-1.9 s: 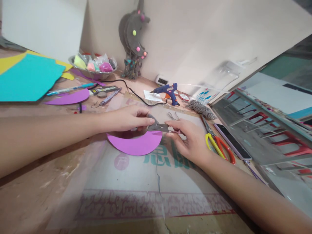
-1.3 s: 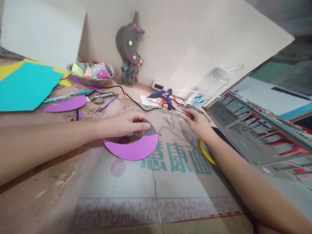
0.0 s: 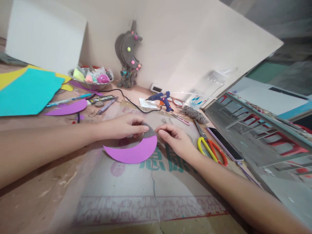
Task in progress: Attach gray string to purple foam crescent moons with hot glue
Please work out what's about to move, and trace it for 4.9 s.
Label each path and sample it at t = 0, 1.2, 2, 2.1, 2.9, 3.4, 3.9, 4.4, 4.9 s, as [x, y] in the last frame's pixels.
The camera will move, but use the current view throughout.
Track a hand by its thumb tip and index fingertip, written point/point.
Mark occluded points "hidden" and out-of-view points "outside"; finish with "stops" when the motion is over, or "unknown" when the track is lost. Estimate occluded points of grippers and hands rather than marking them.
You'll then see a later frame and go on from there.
purple foam crescent partly wrapped in gray string: [138, 152] [139, 154] [138, 154] [139, 156] [137, 155] [137, 158] stops
left hand: [150, 129]/[142, 135] [150, 130]/[145, 134] [149, 131]/[143, 135] [149, 132]/[144, 136] [150, 137]/[141, 141] [150, 140]/[140, 143] [151, 141]/[141, 143] [150, 141]/[141, 142] [149, 140]/[141, 142]
right hand: [157, 133]/[156, 134] [153, 138]/[157, 144] [152, 139]/[155, 145] [152, 139]/[155, 144] [155, 134]/[153, 136] [153, 139]/[156, 146] [151, 139]/[153, 143] [150, 141]/[153, 143] [153, 140]/[151, 142]

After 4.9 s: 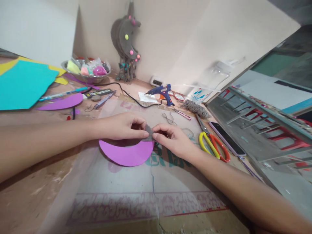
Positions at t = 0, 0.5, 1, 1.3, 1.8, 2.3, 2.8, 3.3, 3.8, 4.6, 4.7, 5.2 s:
small pink-handled thread snips: [181, 114] [180, 112] [179, 111] [186, 102] [162, 130] [160, 132] stops
left hand: [148, 135]/[140, 137] [149, 128]/[141, 133] [146, 131]/[137, 135] stops
right hand: [153, 135]/[151, 138] [184, 111]/[181, 111] [184, 116]/[179, 112] [190, 108]/[185, 107] [164, 131]/[159, 124] [162, 134]/[157, 127] stops

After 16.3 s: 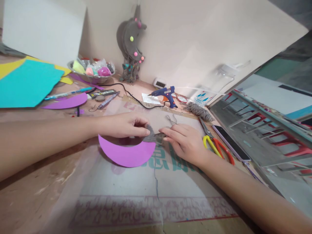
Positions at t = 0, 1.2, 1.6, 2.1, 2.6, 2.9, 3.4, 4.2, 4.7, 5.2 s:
purple foam crescent partly wrapped in gray string: [135, 155] [137, 154] [136, 155] [139, 151] [144, 143] [144, 145] [141, 147] [141, 151] [142, 145] [142, 144]
small pink-handled thread snips: [164, 135] [164, 135] [164, 135] [183, 114] [189, 116] [192, 117] stops
left hand: [149, 134]/[143, 139] [150, 133]/[145, 138] [150, 132]/[145, 137] [152, 129]/[144, 133] [152, 120]/[145, 125] [154, 121]/[147, 127] [155, 125]/[146, 130] [156, 129]/[144, 133] [154, 120]/[142, 129] [156, 118]/[144, 127]
right hand: [166, 138]/[161, 131] [166, 137]/[160, 131] [166, 136]/[159, 131] [181, 117]/[177, 109] [181, 115]/[171, 112] [158, 126]/[155, 125] [162, 122]/[157, 127] [167, 119]/[165, 131] [162, 124]/[157, 120] [160, 127]/[162, 128]

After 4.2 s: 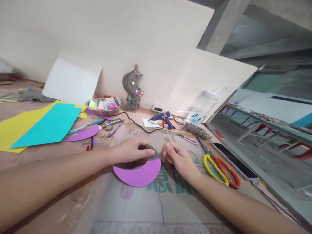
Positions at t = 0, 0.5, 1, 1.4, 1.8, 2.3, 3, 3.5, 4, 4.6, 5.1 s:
purple foam crescent partly wrapped in gray string: [144, 174] [145, 168] [145, 167] [145, 167] [146, 165] [147, 165] [153, 169] [150, 166] [151, 169] [152, 164] [163, 144]
left hand: [156, 152]/[146, 157] [153, 144]/[145, 153] [155, 143]/[145, 151] [154, 143]/[145, 152] [153, 142]/[145, 150] [153, 140]/[146, 149] [154, 147]/[148, 150] [154, 142]/[147, 147] [153, 146]/[147, 150] [153, 142]/[147, 147] [150, 130]/[141, 141]
right hand: [164, 143]/[164, 154] [160, 147]/[156, 143] [159, 150]/[161, 151] [162, 145]/[162, 155] [160, 150]/[158, 146] [157, 154]/[161, 158] [158, 151]/[162, 157] [159, 151]/[163, 158] [161, 147]/[162, 151] [160, 150]/[163, 157] [173, 141]/[175, 146]

